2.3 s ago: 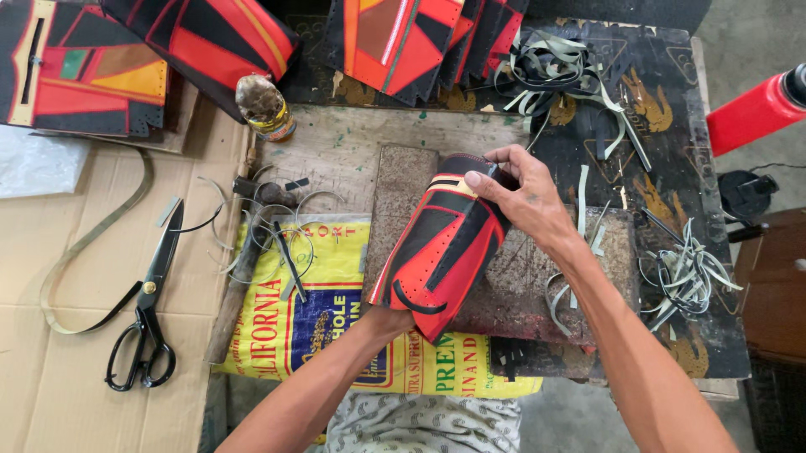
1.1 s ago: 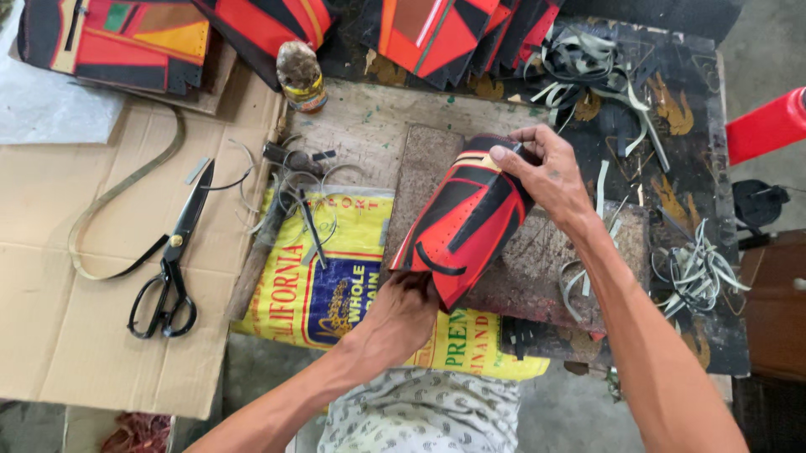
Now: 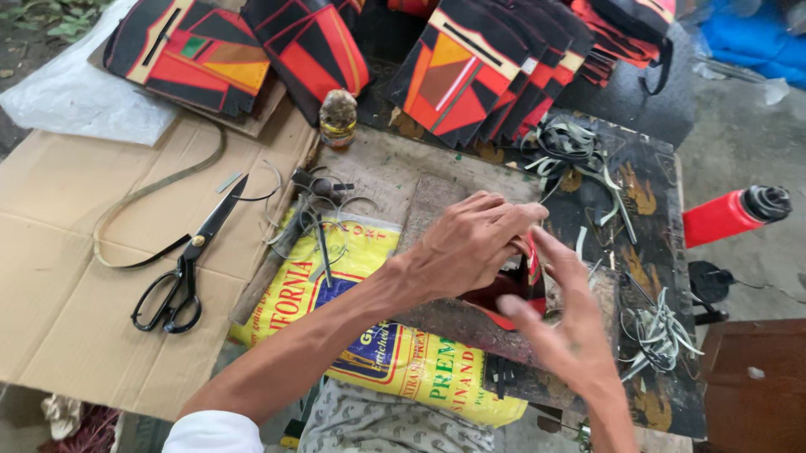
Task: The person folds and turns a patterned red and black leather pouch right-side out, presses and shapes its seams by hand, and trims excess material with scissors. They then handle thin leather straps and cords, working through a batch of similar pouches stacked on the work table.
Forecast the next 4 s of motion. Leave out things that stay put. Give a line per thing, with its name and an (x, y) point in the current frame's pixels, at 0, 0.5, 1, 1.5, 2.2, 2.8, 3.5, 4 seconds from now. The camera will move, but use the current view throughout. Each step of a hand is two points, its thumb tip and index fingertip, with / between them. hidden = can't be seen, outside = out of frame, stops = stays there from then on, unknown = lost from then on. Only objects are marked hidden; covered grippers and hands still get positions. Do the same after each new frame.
red and black patterned leather pouch: (510, 287) (498, 274) (511, 283) (504, 304) (506, 307) (504, 307) (510, 307) (510, 306)
left hand: (518, 247)/(543, 209) (476, 290)/(446, 230) (489, 282)/(493, 222) (499, 280)/(516, 253) (515, 288)/(531, 255) (519, 274)/(535, 249) (527, 274)/(541, 243) (525, 273)/(539, 243)
right hand: (517, 298)/(538, 238) (532, 305)/(550, 248) (517, 312)/(553, 256) (530, 319)/(540, 259) (549, 292)/(537, 256) (550, 281)/(535, 249) (559, 275)/(540, 244) (551, 278)/(539, 243)

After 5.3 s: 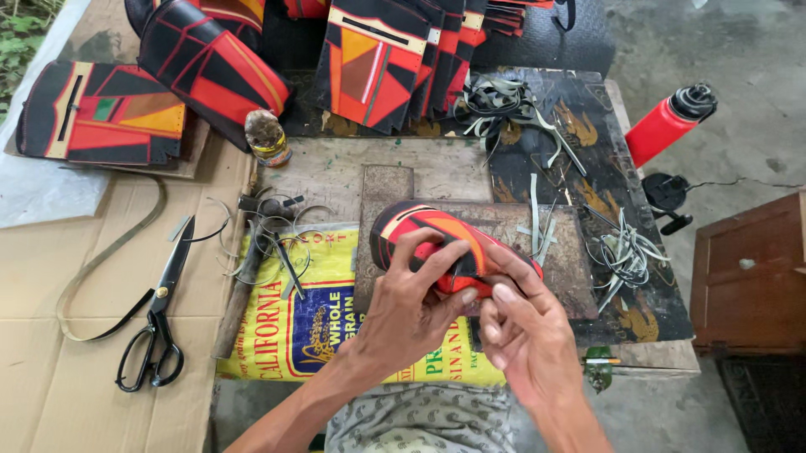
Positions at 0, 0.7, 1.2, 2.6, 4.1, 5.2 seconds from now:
red and black patterned leather pouch: (447, 249) (449, 254) (447, 253) (438, 244) (438, 224) (455, 227)
thin black leather strap: (217, 232) (217, 232) (217, 232) (217, 232) (217, 232) (258, 222)
left hand: (468, 298)/(459, 247) (460, 306)/(483, 273) (465, 315)/(485, 278) (457, 291)/(485, 248) (337, 308)/(333, 281) (261, 243)/(260, 225)
right hand: (505, 292)/(494, 250) (484, 311)/(479, 267) (484, 315)/(484, 271) (474, 293)/(474, 235) (443, 291)/(441, 261) (464, 308)/(460, 277)

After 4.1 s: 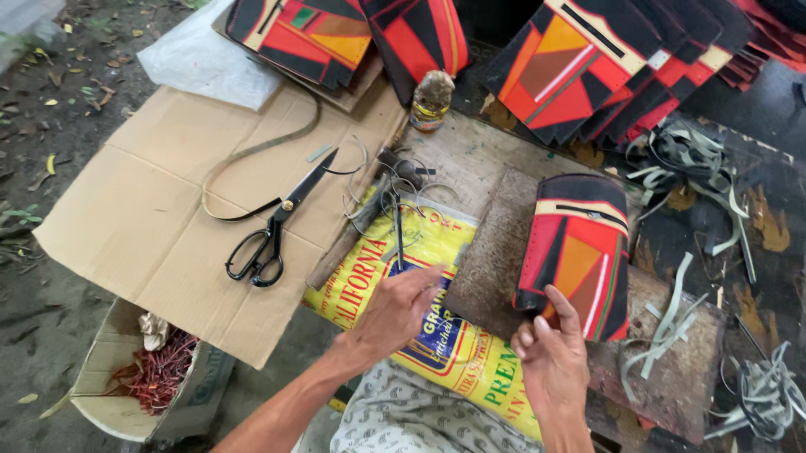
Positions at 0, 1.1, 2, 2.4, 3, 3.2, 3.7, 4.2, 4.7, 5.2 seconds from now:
short black leather strip: hidden hidden hidden hidden hidden hidden hidden (710, 342) (609, 294) (519, 250)
thin black leather strap: (355, 169) (398, 175) hidden hidden (680, 322) (670, 325) (661, 317) stops
curved pale grey leather strap: (626, 367) (626, 367) (626, 367) (637, 366) (701, 374) (706, 346) (736, 342) (736, 352) stops
left hand: (440, 289)/(447, 263) (393, 195)/(399, 178) (522, 303)/(519, 241) (572, 306)/(587, 281) (627, 358)/(631, 346) (636, 344)/(627, 332) (615, 357)/(613, 355) (616, 377)/(614, 366) (654, 307)/(659, 299) (512, 258)/(518, 264)
right hand: (542, 322)/(552, 290) (542, 344)/(551, 312) (514, 361)/(531, 326) (637, 386)/(641, 383) (681, 379)/(674, 385) (670, 378)/(669, 382) (687, 337)/(688, 326) (697, 342)/(717, 334) (729, 333)/(742, 323) (548, 361)/(571, 332)

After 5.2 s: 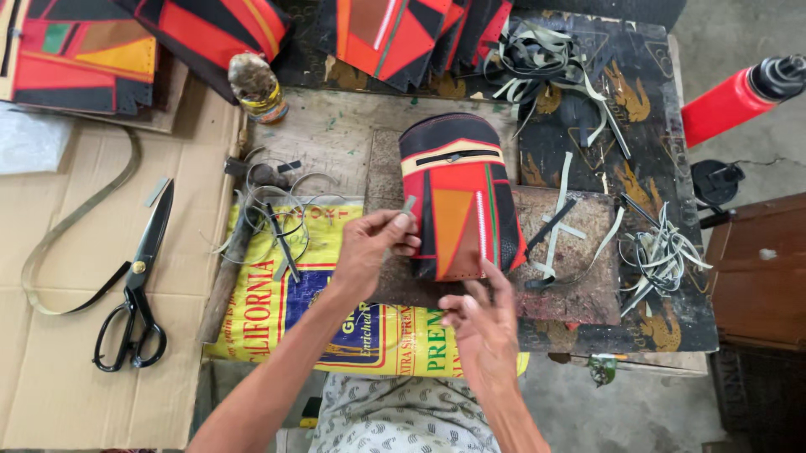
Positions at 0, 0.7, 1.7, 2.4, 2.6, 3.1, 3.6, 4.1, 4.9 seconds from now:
red and black patterned leather pouch: (460, 196) (461, 195) (452, 207) (449, 208) (450, 208) (450, 208) (450, 204) (447, 203) (435, 190)
short black leather strip: (408, 208) (396, 253) (418, 293) (427, 299) (427, 299) (431, 296) (435, 288) (435, 289) (452, 266)
left hand: (403, 218)/(413, 221) (391, 256)/(399, 246) (413, 293)/(415, 296) (422, 297)/(423, 295) (423, 299)/(425, 297) (422, 296)/(424, 294) (420, 310)/(419, 311) (415, 317)/(414, 321) (429, 286)/(425, 288)
right hand: (467, 305)/(482, 267) (479, 273)/(491, 236) (458, 281)/(466, 250) (449, 287)/(456, 256) (451, 287)/(458, 258) (446, 284)/(458, 256) (461, 272)/(469, 251) (459, 268)/(474, 247) (486, 246)/(492, 228)

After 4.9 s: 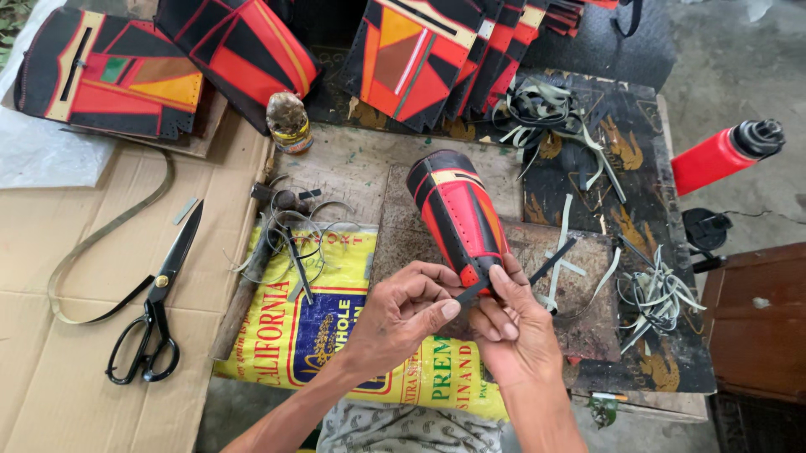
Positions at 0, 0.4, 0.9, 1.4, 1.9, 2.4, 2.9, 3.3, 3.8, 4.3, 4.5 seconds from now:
red and black patterned leather pouch: (458, 220) (465, 219) (473, 216) (487, 225) (495, 227) (494, 227) (500, 230) (494, 218) (479, 222) (467, 242) (466, 243)
short black leather strip: (472, 292) (491, 284) (499, 279) (524, 273) (540, 275) (533, 277) (530, 274) (534, 259) (492, 280) hidden hidden
left hand: (452, 309)/(447, 311) (465, 298)/(463, 297) (482, 288)/(481, 285) (495, 286)/(488, 278) (514, 282)/(506, 271) (513, 279)/(507, 268) (457, 244)/(453, 238) (480, 240)/(506, 198) (460, 256)/(479, 221) (436, 278)/(465, 250) (437, 282)/(469, 255)
right hand: (504, 275)/(509, 259) (523, 270)/(517, 263) (525, 270)/(531, 258) (565, 265)/(575, 282) (578, 271)/(587, 285) (544, 273)/(567, 263) (538, 264)/(578, 254) (511, 259)/(564, 240) (508, 276)/(529, 246) (519, 297)/(507, 287) (511, 294)/(513, 282)

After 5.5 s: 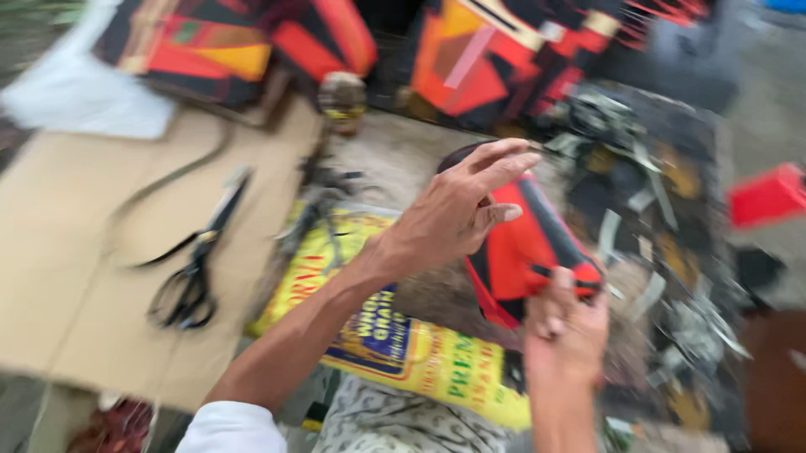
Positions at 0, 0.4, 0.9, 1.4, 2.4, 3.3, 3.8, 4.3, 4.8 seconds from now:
red and black patterned leather pouch: (529, 245) (455, 239) (441, 215) stops
large black-handled scissors: (204, 247) (204, 247) (204, 247) (211, 265) (353, 317) (371, 308) (371, 307) (234, 257) (205, 262)
short black leather strip: (560, 277) (501, 282) (466, 277) (466, 277) (460, 285) (461, 286) stops
left hand: (513, 212)/(530, 161) (222, 291)/(211, 283) (194, 306)/(182, 281) (183, 330)/(207, 309) (292, 368)/(309, 320) (313, 352)/(328, 313) (313, 351)/(330, 316) (210, 323)/(203, 294) (300, 317)/(306, 298)
right hand: (562, 279)/(583, 268) (515, 288)/(513, 291) (458, 314)/(434, 299) (485, 273)/(480, 254) (465, 277)/(456, 260) (457, 270)/(452, 254) (457, 268)/(453, 254) (513, 299)/(502, 270) (517, 305)/(509, 283)

